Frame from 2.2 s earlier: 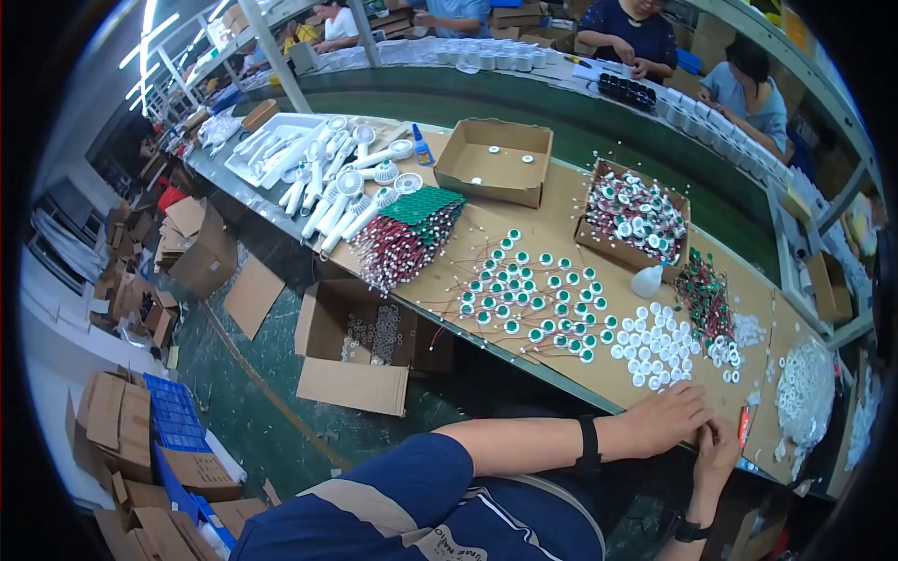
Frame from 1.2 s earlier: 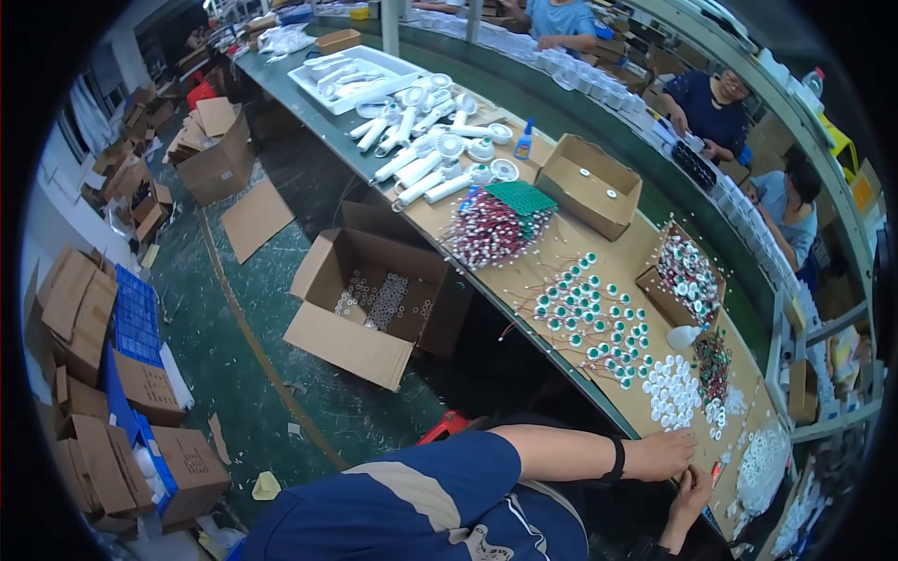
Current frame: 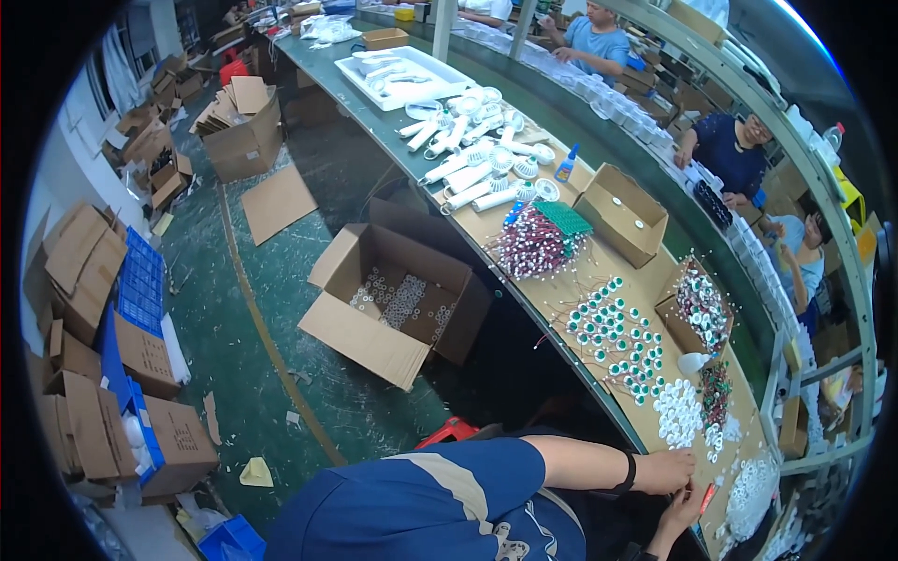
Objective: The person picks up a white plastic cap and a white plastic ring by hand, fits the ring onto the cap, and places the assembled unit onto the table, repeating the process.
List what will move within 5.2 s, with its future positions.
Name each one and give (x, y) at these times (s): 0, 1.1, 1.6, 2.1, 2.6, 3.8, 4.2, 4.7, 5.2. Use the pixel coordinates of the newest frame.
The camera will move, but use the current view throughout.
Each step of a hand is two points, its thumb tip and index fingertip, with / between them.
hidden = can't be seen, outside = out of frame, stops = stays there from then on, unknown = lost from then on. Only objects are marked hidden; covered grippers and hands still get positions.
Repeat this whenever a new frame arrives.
left hand: (673, 490)/(674, 486) (654, 493)/(666, 490) (661, 475)/(686, 470) stops
right hand: (684, 486)/(690, 478) (662, 498)/(671, 491) (668, 493)/(680, 482) (671, 488)/(677, 479) (673, 479)/(680, 470) (668, 481)/(671, 472) stops

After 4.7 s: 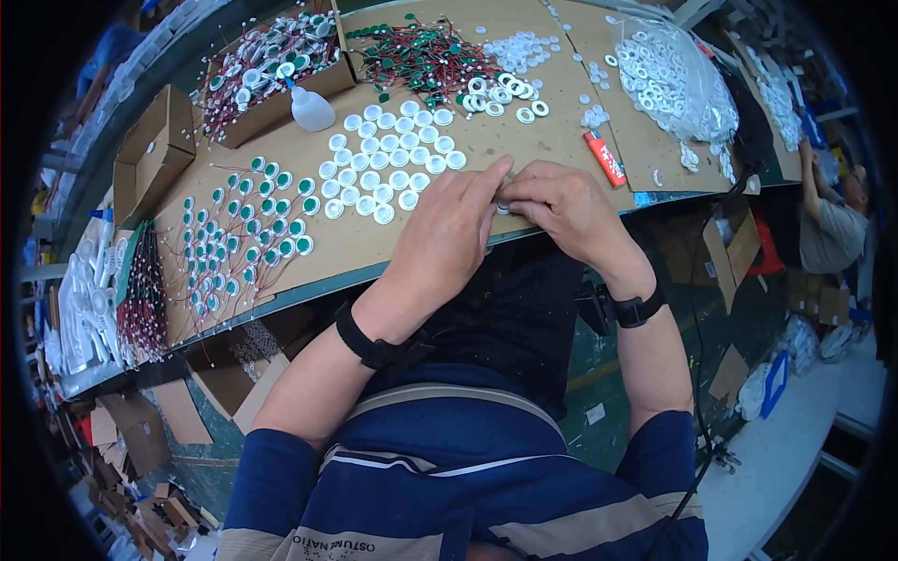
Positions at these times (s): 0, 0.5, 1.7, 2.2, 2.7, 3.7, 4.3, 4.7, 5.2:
right hand: (516, 209)/(501, 197) (519, 208)/(506, 195) (521, 207)/(506, 194) (521, 208)/(506, 195) (524, 207)/(508, 193) stops

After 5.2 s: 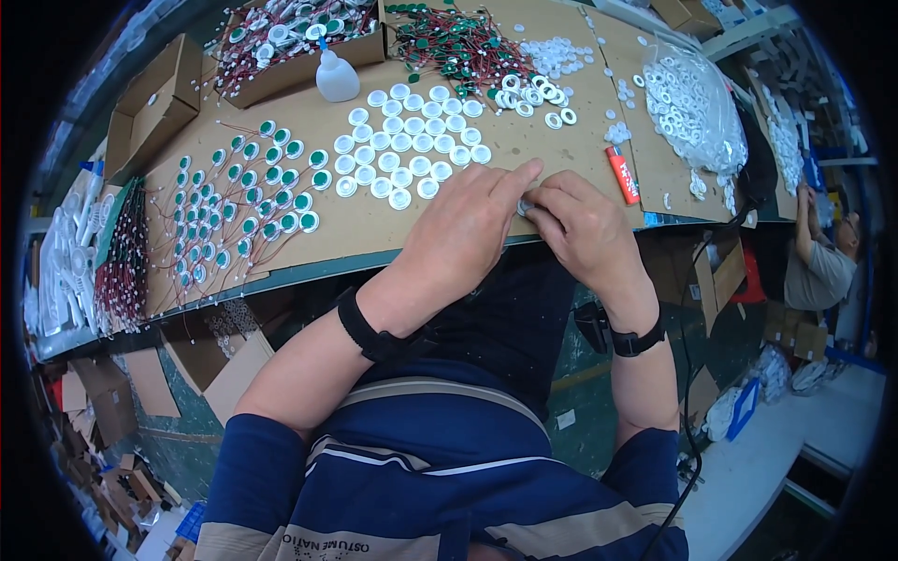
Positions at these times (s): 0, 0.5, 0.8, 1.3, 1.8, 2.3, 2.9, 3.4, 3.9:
white plastic ring: (523, 208) (523, 207) (524, 206) (510, 188) (496, 170) hidden hidden hidden hidden
left hand: (505, 209)/(533, 165) (504, 211)/(533, 165) (503, 214)/(535, 165) (505, 209)/(535, 172) (503, 239)/(523, 213) (512, 242)/(506, 179) (511, 240)/(509, 178) (510, 242)/(510, 180) (527, 217)/(536, 156)
right hand: (534, 214)/(531, 197) (533, 214)/(533, 199) (536, 212)/(534, 200) (527, 207)/(524, 191) (508, 172)/(506, 157) (545, 131)/(543, 102) (512, 124)/(499, 94) (546, 161)/(540, 148) (604, 141)/(607, 132)

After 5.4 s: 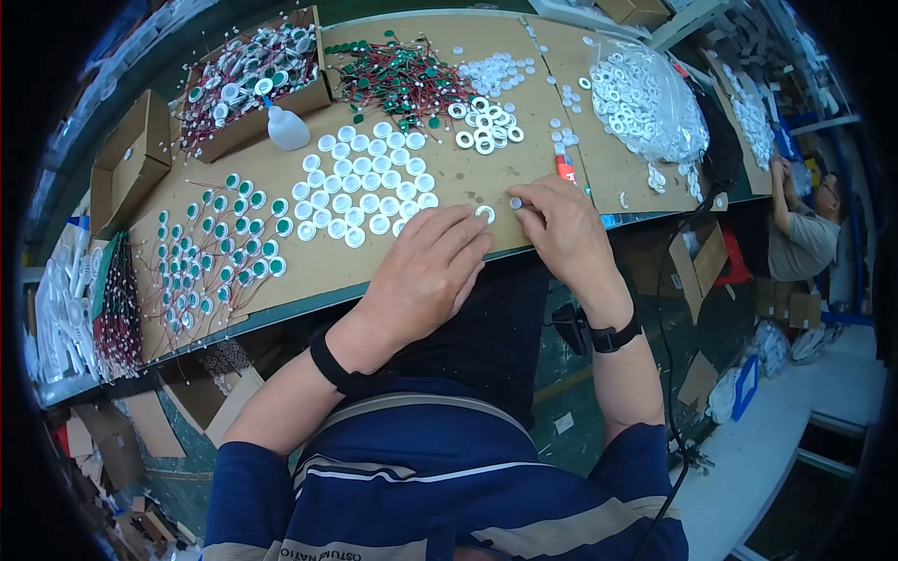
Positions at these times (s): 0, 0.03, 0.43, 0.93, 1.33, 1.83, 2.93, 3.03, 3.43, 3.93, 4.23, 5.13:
small white plastic cap: (515, 203) (516, 202) (517, 203) (492, 212) (494, 213) (498, 213) (507, 215) (504, 215) (506, 221) (502, 222) (499, 223) hidden
left hand: (477, 266)/(492, 237) (475, 267)/(490, 238) (468, 262)/(479, 244) (472, 258)/(482, 237) (472, 258)/(484, 233) (475, 258)/(486, 233) (479, 262)/(489, 242) (479, 261)/(488, 240) (479, 259)/(488, 239) (474, 258)/(490, 232) (473, 257)/(489, 233) (473, 256)/(479, 215)
right hand: (522, 210)/(519, 193) (522, 211)/(518, 194) (522, 210)/(521, 193) (495, 218)/(492, 201) (495, 220)/(496, 205) (498, 220)/(500, 204) (508, 219)/(505, 205) (510, 218)/(504, 205) (509, 225)/(504, 211) (505, 228)/(502, 213) (507, 227)/(503, 214) (538, 172)/(538, 158)

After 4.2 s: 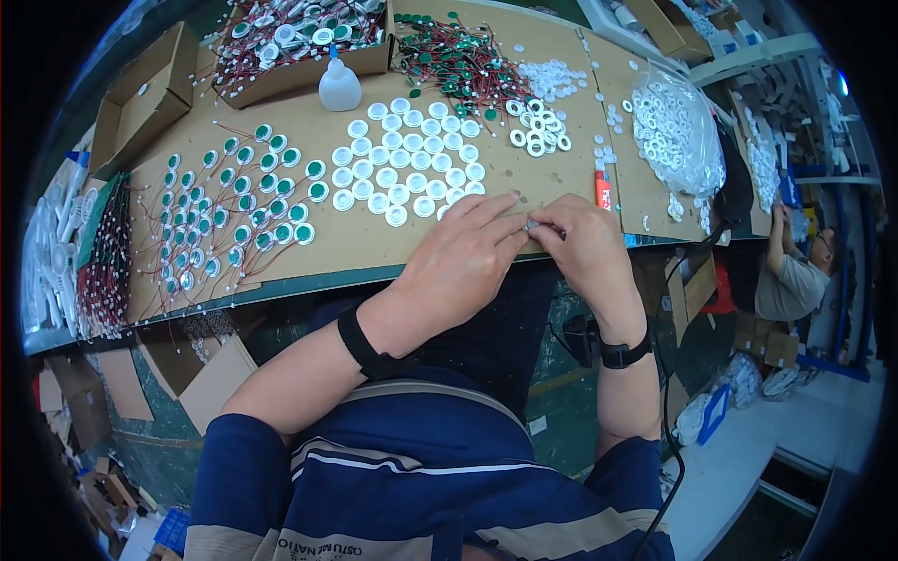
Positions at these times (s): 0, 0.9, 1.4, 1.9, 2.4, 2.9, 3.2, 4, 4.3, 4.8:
white plastic ring: (536, 147) (536, 147) (536, 147) (546, 157) (549, 167) (531, 207) (535, 209) (533, 212) stops
small white plastic cap: hidden hidden hidden hidden (564, 190) hidden hidden (537, 208) (530, 210) (525, 211)
left hand: (502, 254)/(522, 233) (502, 252)/(516, 213) (511, 227)/(520, 183) (512, 248)/(527, 212) (512, 249)/(527, 217) (510, 242)/(522, 209) (511, 244)/(524, 215) stops
right hand: (537, 230)/(535, 216) (574, 182)/(575, 169) (585, 166)/(585, 150) (541, 184)/(527, 164) (560, 196)/(555, 168) (544, 223)/(539, 206) (548, 226)/(548, 213) (543, 217)/(542, 201) (534, 216)/(535, 201) (535, 220)/(531, 201)

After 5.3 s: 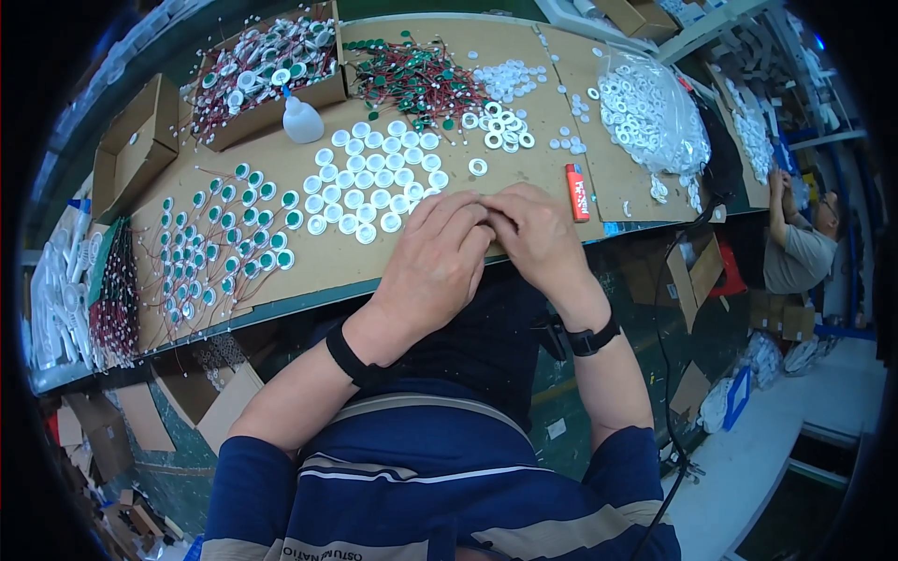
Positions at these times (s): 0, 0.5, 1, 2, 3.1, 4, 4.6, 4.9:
white plastic ring: (477, 167) (477, 167) (492, 193) (485, 194) (492, 206) (490, 208) (492, 211) (472, 210)
small white plastic cap: hidden hidden hidden (525, 214) (526, 216) (494, 209) (496, 213) hidden
left hand: (479, 248)/(487, 230) (471, 242)/(480, 207) (495, 256)/(499, 209) (492, 254)/(495, 214) (470, 243)/(488, 215) (473, 242)/(483, 214) stops
right hand: (496, 212)/(490, 197) (493, 172)/(485, 155) (548, 162)/(541, 148) (526, 221)/(520, 201) (532, 225)/(528, 205) (504, 211)/(494, 196) (506, 213)/(491, 199) (482, 204)/(476, 188)

